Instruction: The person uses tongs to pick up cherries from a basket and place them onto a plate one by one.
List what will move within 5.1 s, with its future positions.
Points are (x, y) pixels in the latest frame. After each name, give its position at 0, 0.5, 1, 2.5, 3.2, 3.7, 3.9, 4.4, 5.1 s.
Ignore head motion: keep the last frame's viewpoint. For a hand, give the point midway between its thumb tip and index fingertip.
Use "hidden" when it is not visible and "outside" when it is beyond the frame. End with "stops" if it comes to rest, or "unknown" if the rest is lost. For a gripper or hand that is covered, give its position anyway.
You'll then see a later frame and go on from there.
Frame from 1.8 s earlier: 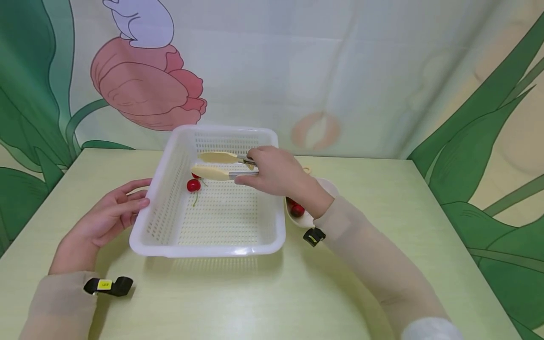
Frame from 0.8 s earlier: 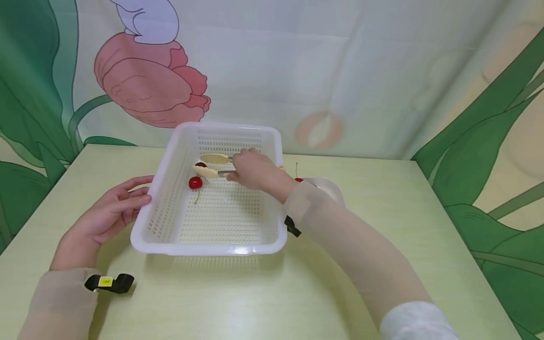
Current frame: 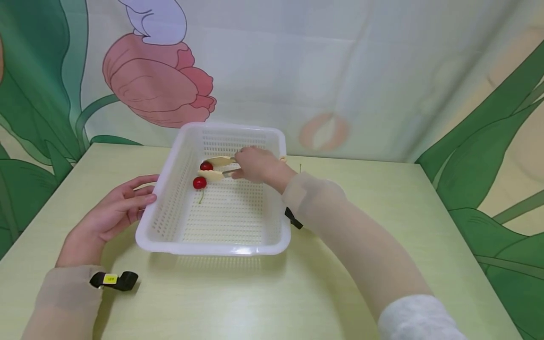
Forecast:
metal tongs with cream tips: (231, 166) (228, 170) (228, 169) (247, 160) (275, 163) (311, 167) (318, 174) (337, 186) (349, 195)
red cherry: (207, 168) (203, 172) (202, 169) (218, 155) (244, 151) (280, 152) (288, 158) (307, 169) (322, 179)
right hand: (235, 174) (233, 174) (235, 174) (254, 167) (278, 168) (307, 174) (314, 178) (329, 188) (342, 196)

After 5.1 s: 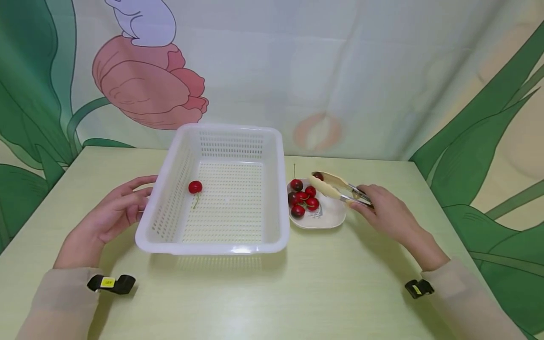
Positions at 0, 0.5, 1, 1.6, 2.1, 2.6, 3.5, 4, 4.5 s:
metal tongs with cream tips: (345, 193) (346, 195) (336, 189) (333, 182) (324, 160) (303, 159) (251, 165) (236, 170) (226, 182)
red cherry: (317, 178) (326, 198) stops
right hand: (338, 194) (339, 195) (329, 192) (327, 186) (317, 168) (300, 165) (262, 172) (247, 177) (236, 186)

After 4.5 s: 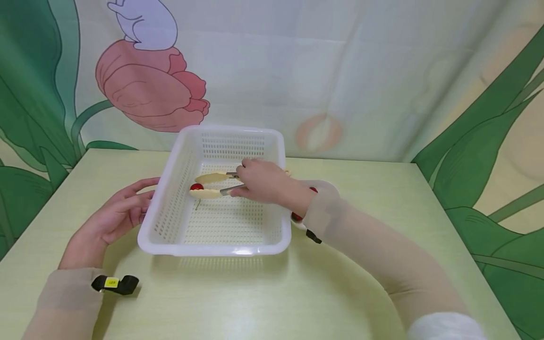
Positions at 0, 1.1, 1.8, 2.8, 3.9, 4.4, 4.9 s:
metal tongs with cream tips: (228, 183) (226, 190) (222, 190) (238, 171) (309, 162) (334, 179) (342, 198)
red cherry with green stem: (196, 189) (201, 190) (201, 190) (211, 165) (281, 147) (308, 165) (318, 185)
right hand: (237, 187) (234, 193) (233, 192) (249, 178) (307, 174) (328, 187) (337, 204)

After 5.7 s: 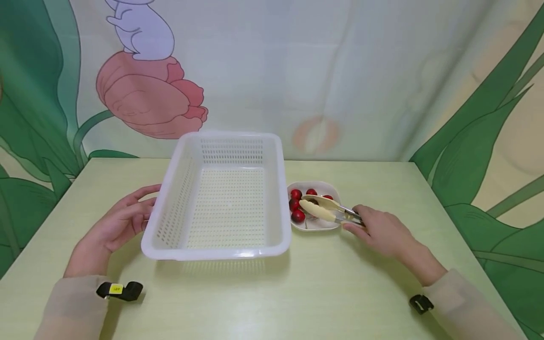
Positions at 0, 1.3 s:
metal tongs with cream tips: (340, 213) (366, 192)
right hand: (335, 218) (353, 199)

